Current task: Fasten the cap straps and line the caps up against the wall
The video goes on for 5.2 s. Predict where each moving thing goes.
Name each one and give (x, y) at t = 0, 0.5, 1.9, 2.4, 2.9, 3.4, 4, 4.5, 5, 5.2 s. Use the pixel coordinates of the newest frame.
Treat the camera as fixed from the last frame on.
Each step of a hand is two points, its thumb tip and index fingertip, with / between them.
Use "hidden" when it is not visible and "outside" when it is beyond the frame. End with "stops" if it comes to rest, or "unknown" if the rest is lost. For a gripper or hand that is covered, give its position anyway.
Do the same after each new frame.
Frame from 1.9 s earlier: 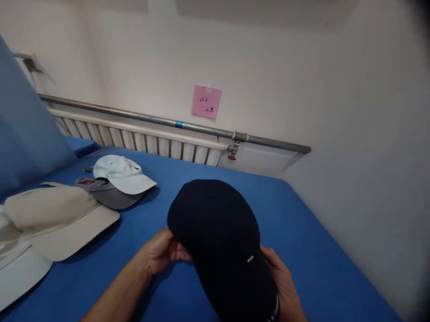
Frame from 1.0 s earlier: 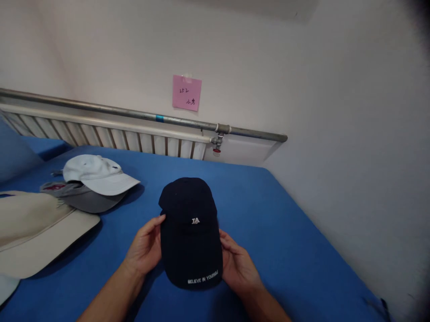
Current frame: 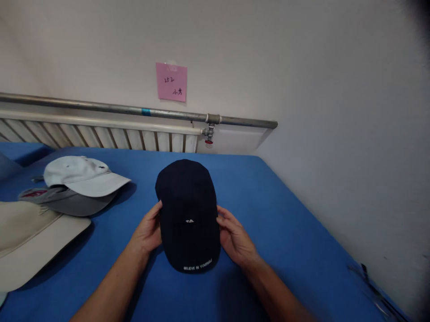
navy baseball cap: (189, 215) (184, 220) (188, 225) (188, 226) (185, 230) (175, 229) (161, 220) (187, 215) (191, 211) (187, 214)
left hand: (167, 204)/(172, 202) (162, 209)/(159, 205) (187, 236)/(190, 223) (187, 241)/(189, 226) (183, 233)/(184, 222) (163, 209)/(171, 208) (145, 203)/(154, 200) (158, 231)/(175, 205) (159, 204)/(151, 215) (155, 204)/(145, 215)
right hand: (215, 218)/(215, 208) (213, 227)/(211, 217) (210, 231)/(203, 219) (205, 234)/(200, 224) (209, 232)/(205, 223) (211, 230)/(206, 228) (200, 256)/(189, 232) (207, 229)/(200, 231) (209, 224)/(205, 241) (207, 226)/(202, 246)

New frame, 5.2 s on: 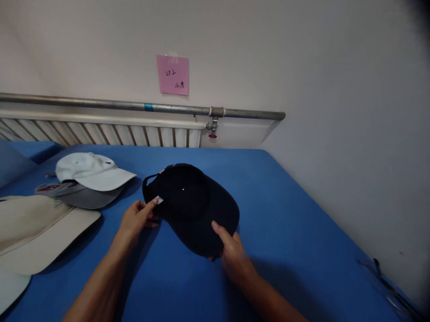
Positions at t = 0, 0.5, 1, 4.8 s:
navy baseball cap: (191, 207) (188, 208) (186, 210) (194, 259)
left hand: (160, 197)/(151, 208) (151, 194)/(140, 206) (150, 195)/(141, 206) (167, 206)/(170, 211)
right hand: (211, 218)/(207, 238) (210, 220)/(206, 240) (203, 226)/(201, 245) (222, 207)/(219, 209)

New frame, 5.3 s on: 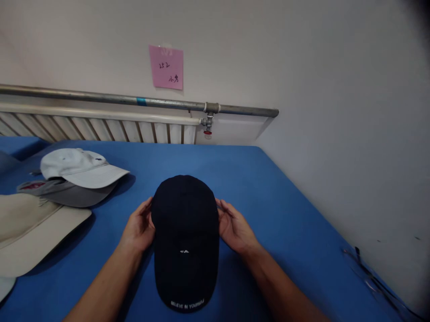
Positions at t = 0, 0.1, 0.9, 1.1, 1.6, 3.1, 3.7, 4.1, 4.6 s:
navy baseball cap: (186, 240) (185, 235) (189, 218) (190, 218) (188, 219) (186, 219) (174, 208) (168, 200) (170, 206)
left hand: (153, 202)/(156, 198) (152, 200)/(156, 196) (162, 202)/(164, 195) (165, 203)/(164, 198) (169, 206)/(170, 197) (161, 200)/(164, 196) (149, 193)/(151, 188) (141, 191)/(143, 188) (141, 194)/(146, 189)
right hand: (219, 199)/(213, 198) (219, 198)/(214, 193) (219, 196)/(220, 189) (224, 199)/(224, 194) (203, 223)/(201, 215) (218, 212)/(214, 207) (207, 221)/(204, 219) (204, 219)/(202, 210) (197, 221)/(199, 220)

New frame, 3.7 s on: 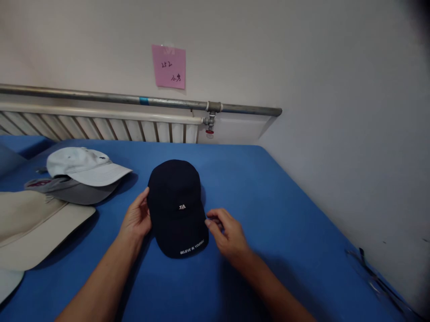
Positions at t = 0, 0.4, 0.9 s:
navy baseball cap: (177, 207) (170, 199) (173, 204)
right hand: (209, 220)/(206, 217) (206, 218)/(204, 209) (199, 220)/(201, 219)

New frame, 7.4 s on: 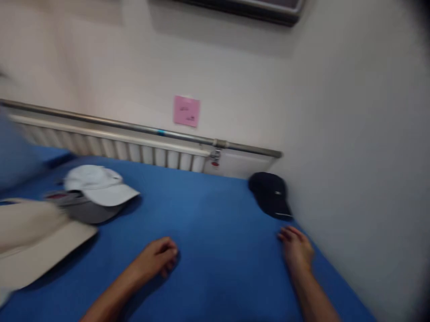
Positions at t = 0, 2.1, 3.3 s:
white baseball cap: (99, 184) (205, 256) (180, 255)
left hand: (178, 252)/(172, 254) (179, 239)/(181, 232) (158, 258)/(162, 260)

